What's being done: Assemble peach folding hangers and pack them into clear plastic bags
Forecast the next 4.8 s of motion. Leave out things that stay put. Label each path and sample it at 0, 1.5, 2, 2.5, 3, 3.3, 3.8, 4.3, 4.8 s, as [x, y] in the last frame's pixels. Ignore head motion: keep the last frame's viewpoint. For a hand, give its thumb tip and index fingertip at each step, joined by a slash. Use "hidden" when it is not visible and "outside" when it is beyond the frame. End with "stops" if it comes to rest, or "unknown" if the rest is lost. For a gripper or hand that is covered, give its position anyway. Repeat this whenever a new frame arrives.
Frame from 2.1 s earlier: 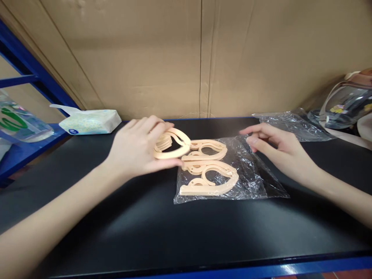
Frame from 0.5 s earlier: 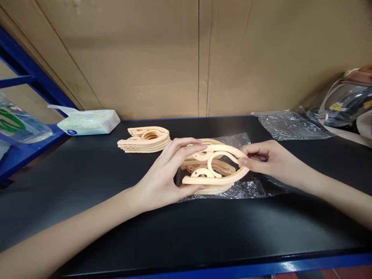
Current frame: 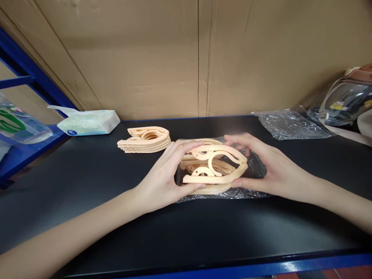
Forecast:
peach folding hanger: [215, 164] [222, 159] [212, 159] [207, 160] [207, 161] [209, 161] [207, 158] [207, 158] [210, 157]
clear plastic bag of hangers: [227, 172] [226, 171] [225, 170] [225, 170] [225, 169] [227, 169] [232, 168] [227, 171] [220, 166]
left hand: [207, 184]/[207, 146] [196, 174]/[197, 142] [197, 174]/[197, 143] [198, 173]/[198, 144] [199, 174]/[200, 145] [205, 180]/[209, 147] [245, 203]/[241, 167] [245, 218]/[247, 173] [236, 186]/[245, 173]
right hand: [233, 183]/[223, 139] [244, 173]/[231, 138] [238, 168]/[228, 138] [230, 166]/[224, 137] [247, 137]/[246, 120] [244, 145]/[243, 134] [247, 142]/[239, 125] [245, 141]/[234, 125] [233, 164]/[223, 131]

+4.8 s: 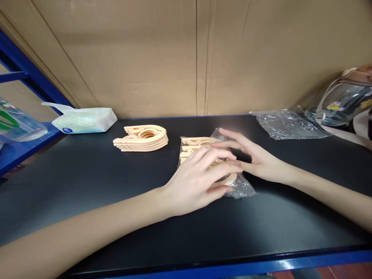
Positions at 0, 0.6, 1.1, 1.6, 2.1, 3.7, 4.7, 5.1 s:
peach folding hanger: [203, 156] [208, 157] [207, 158] [212, 161] [212, 162] [201, 122] stops
clear plastic bag of hangers: [214, 165] [212, 171] [211, 171] [213, 172] [212, 172] [203, 126] stops
clear plastic bag: [288, 124] [288, 124] [288, 124] [288, 124] [288, 124] [254, 190] [226, 185] [223, 183]
left hand: [230, 185]/[239, 172] [223, 192]/[224, 200] [233, 187]/[227, 192] [226, 195]/[233, 169] [217, 202]/[231, 168] [214, 188]/[219, 166] [196, 221]/[197, 158] [191, 229]/[191, 152]
right hand: [228, 164]/[219, 130] [226, 170]/[213, 139] [227, 163]/[211, 144] [228, 157]/[212, 144] [227, 157]/[214, 147] [249, 215]/[235, 206] [245, 170]/[259, 174] [230, 182]/[228, 186]

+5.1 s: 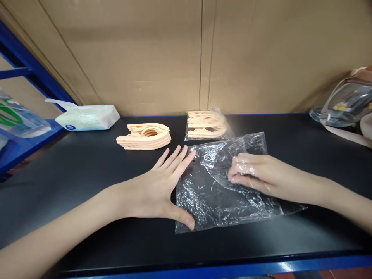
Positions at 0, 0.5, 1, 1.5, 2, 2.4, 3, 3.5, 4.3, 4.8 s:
clear plastic bag: [230, 183] [223, 184] [217, 182] [222, 179] [222, 181] [219, 179] stops
peach folding hanger: [145, 132] [145, 132] [145, 132] [145, 132] [145, 132] [145, 132] [143, 131] [148, 127] [214, 178] [215, 183]
left hand: [196, 228]/[195, 151] [192, 224]/[195, 149] [179, 219]/[181, 150] [180, 209]/[178, 150] [172, 213]/[176, 151] [170, 193]/[186, 148] [143, 140]/[142, 119] [151, 138]/[147, 115] [208, 208]/[204, 150] [204, 211]/[197, 160]
right hand: [236, 182]/[233, 185] [235, 211]/[215, 154] unknown

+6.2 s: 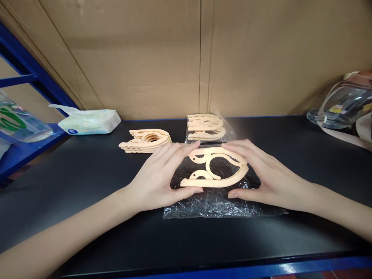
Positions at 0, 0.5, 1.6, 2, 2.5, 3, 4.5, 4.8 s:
peach folding hanger: [214, 167] [215, 167] [218, 170] [218, 172] [211, 162] [211, 160] [215, 174] [215, 175]
left hand: [202, 189]/[203, 143] [203, 188]/[204, 148] [203, 189]/[206, 151] [201, 188]/[207, 152] [195, 177]/[199, 145] [195, 179]/[196, 144] [196, 188]/[210, 158] [197, 188]/[209, 155]
right hand: [230, 195]/[221, 147] [233, 178]/[226, 138] [235, 166]/[224, 147] [233, 169]/[221, 149] [238, 152]/[225, 153] [238, 162]/[226, 170] [232, 175]/[241, 164] [232, 177]/[231, 168]

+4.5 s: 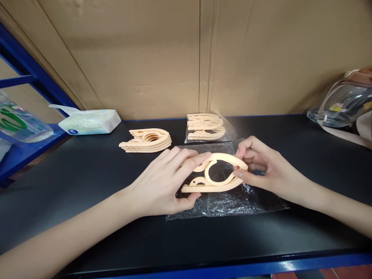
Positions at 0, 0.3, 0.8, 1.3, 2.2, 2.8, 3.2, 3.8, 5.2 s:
peach folding hanger: [214, 173] [214, 174] [214, 169] [216, 167] [215, 168] [215, 165] [216, 169] [221, 169] [218, 163]
left hand: [196, 187]/[210, 157] [197, 187]/[209, 154] [191, 175]/[204, 156] [190, 179]/[192, 181] [197, 185]/[205, 152] [200, 186]/[202, 148] [194, 163]/[197, 165] [208, 200]/[212, 147] [201, 197]/[212, 154]
right hand: [232, 174]/[240, 163] [231, 176]/[230, 166] [231, 171]/[231, 162] [230, 164]/[231, 156] [231, 165]/[225, 154] [235, 172]/[227, 147] [239, 165]/[234, 175] [235, 151]/[232, 168] [234, 154]/[227, 167]

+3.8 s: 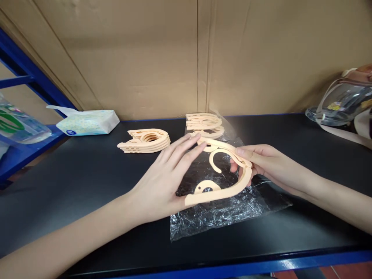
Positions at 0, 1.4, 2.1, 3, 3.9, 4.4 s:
peach folding hanger: [219, 169] [216, 163] [218, 179] [259, 146] [228, 164] [208, 162]
left hand: [207, 200]/[210, 147] [200, 197]/[210, 154] [200, 196]/[206, 159] [198, 187]/[198, 148] [196, 182]/[191, 148] [195, 182]/[193, 145]
right hand: [233, 151]/[230, 168] [232, 154]/[225, 167] [232, 165]/[221, 170] [262, 162]/[246, 131] [244, 175]/[229, 142] [224, 171]/[220, 144]

